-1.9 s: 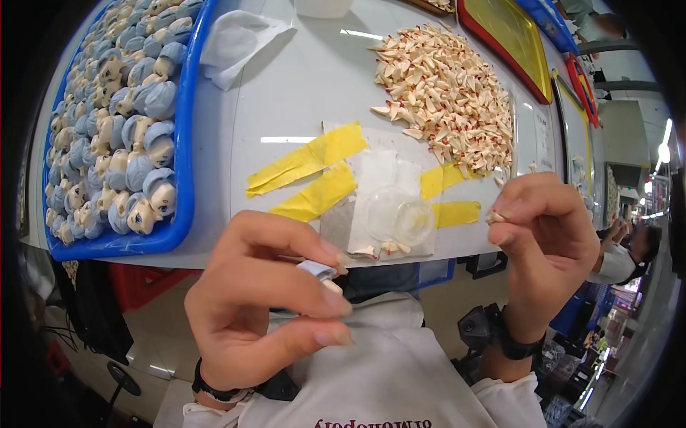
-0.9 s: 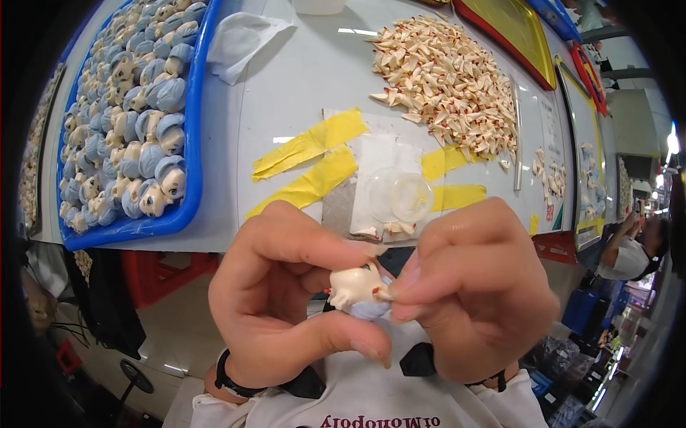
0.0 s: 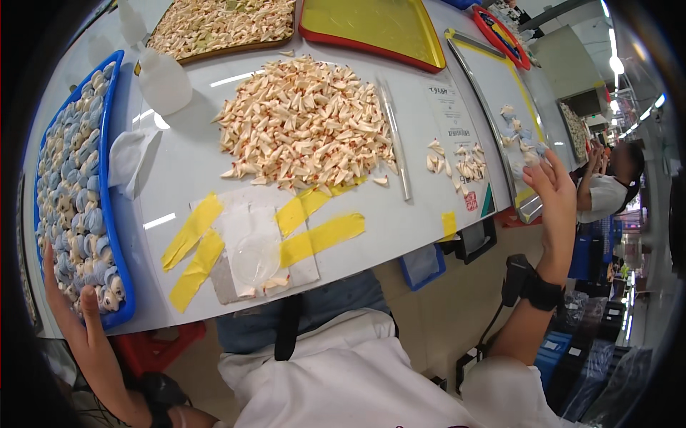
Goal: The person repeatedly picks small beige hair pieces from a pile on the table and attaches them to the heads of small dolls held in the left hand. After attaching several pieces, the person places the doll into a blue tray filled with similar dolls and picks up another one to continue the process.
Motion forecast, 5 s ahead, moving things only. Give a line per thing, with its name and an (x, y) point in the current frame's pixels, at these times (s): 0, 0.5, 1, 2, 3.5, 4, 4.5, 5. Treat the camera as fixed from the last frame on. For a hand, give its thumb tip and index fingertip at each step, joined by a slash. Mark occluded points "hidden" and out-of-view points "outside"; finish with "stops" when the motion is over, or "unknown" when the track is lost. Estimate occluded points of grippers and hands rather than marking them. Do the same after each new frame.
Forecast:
blue-haired doll head: hidden hidden (67, 224) (192, 332) (272, 351) (217, 346) (198, 328) (198, 331)
small beige piece with red tip: hidden hidden hidden (338, 211) (273, 353) (227, 353) (209, 336) (205, 342)
left hand: (76, 282)/(55, 253) (86, 258)/(76, 228) (70, 225)/(67, 200) (214, 379)/(190, 328) (281, 358)/(253, 327) (255, 360)/(202, 331) (229, 340)/(183, 309) (229, 345)/(186, 318)
right hand: (536, 164)/(540, 149) (467, 154)/(469, 146) (471, 144)/(470, 138) (343, 206)/(350, 190) (288, 336)/(281, 351) (369, 183)/(351, 162) (335, 124)/(329, 117) (438, 135)/(421, 126)

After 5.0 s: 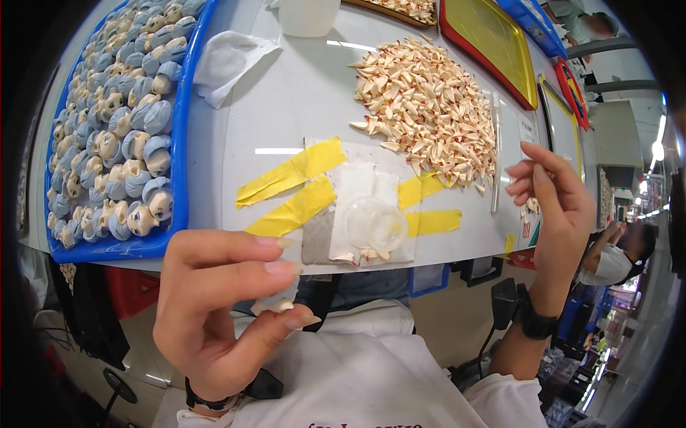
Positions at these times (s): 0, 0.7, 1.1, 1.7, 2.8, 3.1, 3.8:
blue-haired doll head: (277, 291) (288, 295) (303, 302) (306, 279) (297, 295) stops
small beige piece with red tip: (283, 306) (290, 310) (290, 313) hidden (271, 291) stops
small beige piece with red tip: hidden (513, 230) (508, 227) (500, 222) hidden hidden (417, 225)
left hand: (306, 313)/(275, 272) (317, 321)/(283, 269) (343, 342)/(297, 273) (340, 345)/(308, 303) (327, 334)/(293, 271) (332, 336)/(297, 274) (328, 337)/(291, 271)
right hand: (542, 170)/(531, 157) (515, 230)/(504, 214) (511, 222)/(506, 201) (489, 227)/(490, 207) (493, 271)/(505, 252) (495, 255)/(508, 240) (434, 229)/(442, 217)

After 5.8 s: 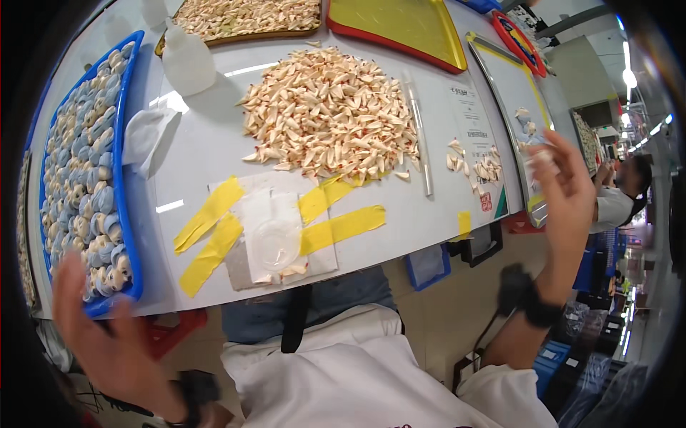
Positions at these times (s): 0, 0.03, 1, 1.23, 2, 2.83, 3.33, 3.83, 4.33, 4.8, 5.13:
blue-haired doll head: hidden hidden (80, 239) (77, 260) (167, 317) (215, 309) (220, 309) (261, 338) (274, 328) (190, 296) (186, 295)
small beige piece with red tip: hidden hidden hidden hidden hidden (344, 183) (298, 245) (288, 356) (283, 338) (190, 306) (187, 303)
left hand: (126, 298)/(78, 262) (89, 282)/(54, 253) (89, 263)/(78, 238) (83, 261)/(73, 238) (174, 348)/(163, 284) (230, 343)/(213, 284) (243, 354)/(212, 291) (285, 378)/(245, 318) (293, 357)/(249, 314) (221, 331)/(174, 263) (217, 327)/(175, 267)
right hand: (534, 172)/(543, 142) (548, 161)/(556, 140) (477, 154)/(480, 145) (476, 154)/(481, 146) (498, 185)/(501, 174) (351, 185)/(359, 164) (324, 230)/(309, 217) (295, 342)/(298, 347) (296, 322)/(295, 328) (404, 131)/(393, 121) (411, 98)/(406, 91)

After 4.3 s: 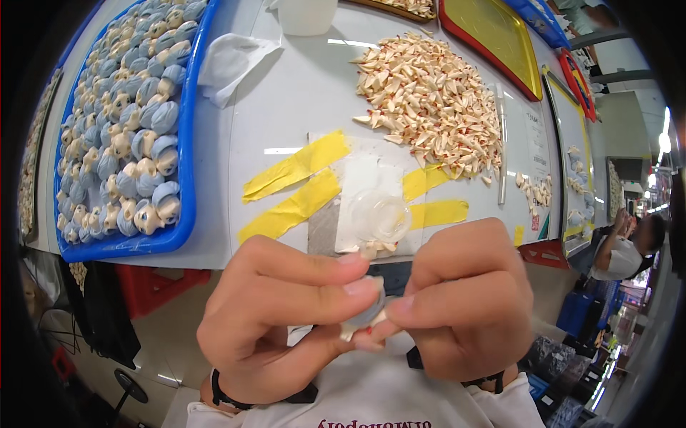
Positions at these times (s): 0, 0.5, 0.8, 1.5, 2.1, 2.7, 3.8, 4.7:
blue-haired doll head: (362, 308) (266, 262) (259, 259) (249, 263) (249, 272) (282, 296) (344, 305) hidden
small beige piece with red tip: (378, 320) (264, 273) (259, 270) (248, 273) (242, 283) (257, 301) (319, 306) hidden
left hand: (369, 341)/(344, 290) (303, 308)/(246, 217) (298, 303)/(246, 222) (282, 300)/(231, 224) (276, 313)/(234, 223) (320, 371)/(256, 287) (364, 367)/(324, 263) (117, 188)/(113, 134)
right hand: (383, 303)/(413, 309) (488, 137)/(482, 126) (508, 111)/(505, 104) (536, 125)/(527, 113) (587, 204)/(589, 191) (578, 194)/(581, 180) (387, 299)/(403, 298) (595, 199)/(596, 189)

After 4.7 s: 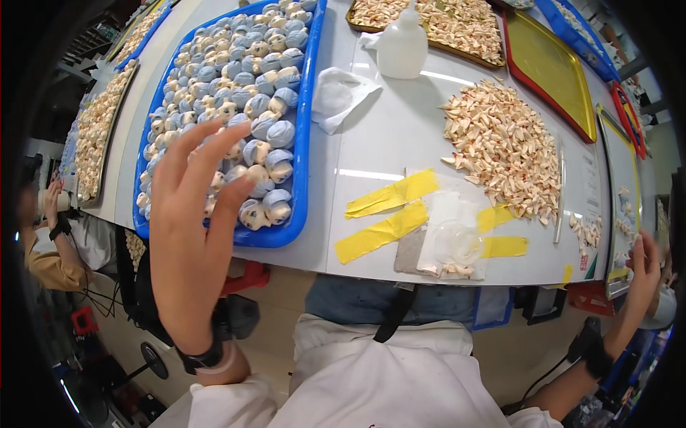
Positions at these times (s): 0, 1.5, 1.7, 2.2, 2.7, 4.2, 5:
blue-haired doll head: hidden (365, 308) (385, 308) (384, 307) (390, 314) (356, 298) (328, 281)
small beige piece with red tip: hidden (554, 255) (549, 252) (535, 245) (480, 244) (408, 288) hidden
left hand: (239, 178)/(242, 131) (384, 336)/(390, 265) (391, 329)/(398, 271) (419, 328)/(391, 271) (404, 311)/(388, 264) (407, 311)/(376, 250) (398, 307)/(371, 244)
right hand: (640, 244)/(642, 235) (556, 255)/(559, 246) (561, 279)/(566, 263) (534, 251)/(550, 241) (505, 251)/(502, 245) (537, 196)/(534, 181) (593, 242)/(595, 224)

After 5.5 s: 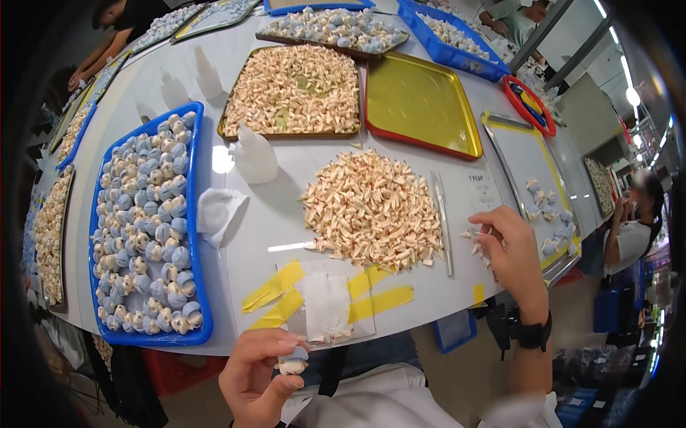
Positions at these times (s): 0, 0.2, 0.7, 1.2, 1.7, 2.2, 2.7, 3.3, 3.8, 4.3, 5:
blue-haired doll head: (293, 360) (299, 353) (291, 351) (331, 360) (363, 372) (332, 384) (551, 245) hidden hidden hidden hidden
blue-haired doll head: hidden hidden hidden hidden hidden hidden hidden hidden (126, 286) (261, 366) (278, 358)
small beige piece with red tip: hidden hidden (421, 273) (346, 320) (340, 391) (341, 379) hidden hidden hidden hidden hidden
small beige piece with red tip: hidden hidden hidden hidden hidden hidden hidden hidden hidden (432, 300) (348, 315)
left hand: (299, 380)/(282, 343) (298, 376)/(287, 341) (278, 375)/(261, 348) (284, 385)/(272, 347) (333, 407)/(307, 360) (347, 392)/(315, 369) (114, 299)/(94, 271) (147, 281)/(149, 257) (134, 296)/(122, 276) (262, 381)/(255, 331) (296, 377)/(276, 344)
right hand: (487, 234)/(484, 226) (504, 232)/(504, 224) (432, 272)/(435, 265) (367, 312)/(352, 302) (336, 396)/(357, 375) (340, 384)/(344, 361) (565, 233)/(565, 221) (473, 238)/(473, 227) (486, 225)/(481, 214) (438, 303)/(441, 282) (372, 307)/(358, 303)

